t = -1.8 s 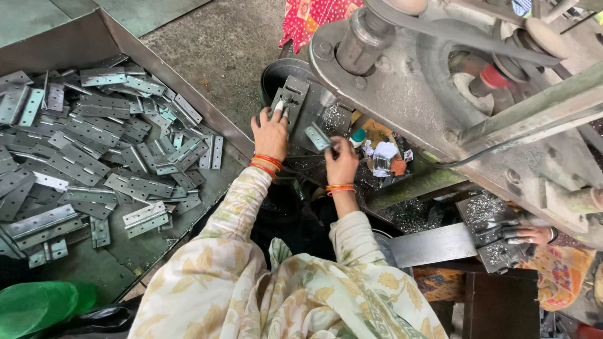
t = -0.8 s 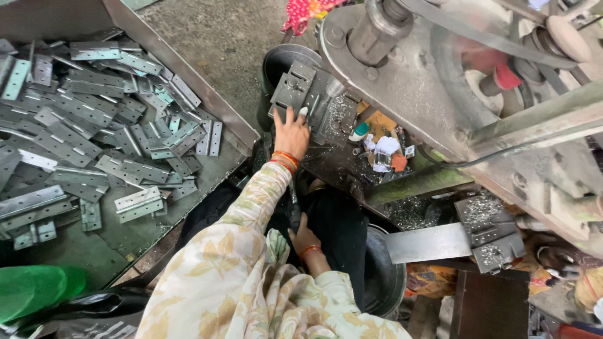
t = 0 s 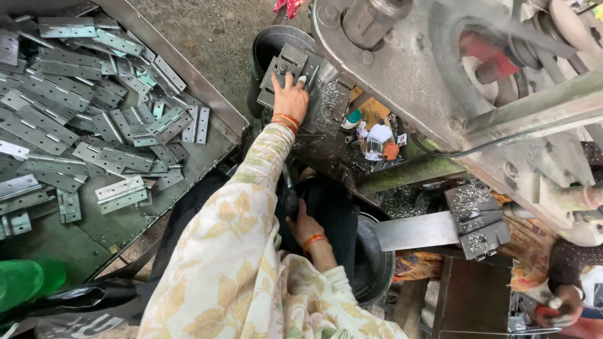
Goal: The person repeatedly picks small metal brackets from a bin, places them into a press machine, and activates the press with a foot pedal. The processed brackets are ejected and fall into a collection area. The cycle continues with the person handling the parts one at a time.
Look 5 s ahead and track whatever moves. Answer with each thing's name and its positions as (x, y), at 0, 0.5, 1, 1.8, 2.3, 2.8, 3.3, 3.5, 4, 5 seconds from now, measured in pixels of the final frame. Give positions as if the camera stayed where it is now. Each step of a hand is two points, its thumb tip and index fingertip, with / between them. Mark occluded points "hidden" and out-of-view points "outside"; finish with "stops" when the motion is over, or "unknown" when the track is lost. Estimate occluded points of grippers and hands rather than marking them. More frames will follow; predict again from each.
small steel hinge: hidden hidden hidden (108, 145) (115, 148) (180, 121) (302, 105) (304, 109) (307, 94) (308, 85)
metal machine lever with black grip: (290, 196) (292, 193) (300, 194) (303, 195) (303, 194) (295, 199) (296, 198) (296, 197) (288, 198) (293, 190)
left hand: (301, 95)/(300, 93) (306, 97)/(305, 93) (286, 126)/(286, 115) (150, 156)/(150, 136) (157, 166)/(161, 147) (188, 129)/(174, 113) (300, 137)/(303, 121) (296, 130)/(291, 117) (300, 108)/(295, 104) (298, 103)/(298, 93)
right hand: (288, 220)/(303, 200) (290, 218)/(306, 199) (297, 211)/(307, 195) (302, 208)/(309, 194) (303, 208)/(310, 195) (294, 214)/(304, 198) (293, 215)/(304, 199) (293, 215)/(307, 197) (285, 215)/(302, 200) (294, 212)/(309, 200)

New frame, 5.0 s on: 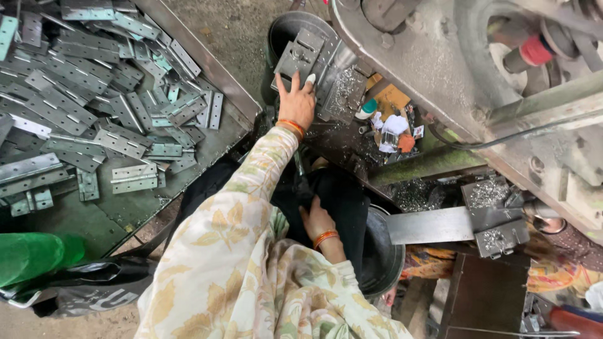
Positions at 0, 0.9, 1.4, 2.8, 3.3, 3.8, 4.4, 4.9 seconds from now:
small steel hinge: (322, 81) (330, 72) (329, 69) (318, 97) (310, 119) (333, 123) (314, 96) (318, 79)
left hand: (311, 99)/(311, 89) (318, 91)/(317, 84) (319, 85)/(319, 77) (305, 126)/(301, 110) (300, 132)/(303, 117) (313, 120)/(315, 111) (306, 118)/(304, 107) (313, 103)/(311, 94)
right hand: (302, 209)/(318, 197) (292, 211)/(309, 201) (291, 213)/(306, 207) (301, 213)/(315, 208) (306, 205)/(316, 201) (343, 133)/(349, 125) (310, 164)/(316, 142) (292, 210)/(308, 193)

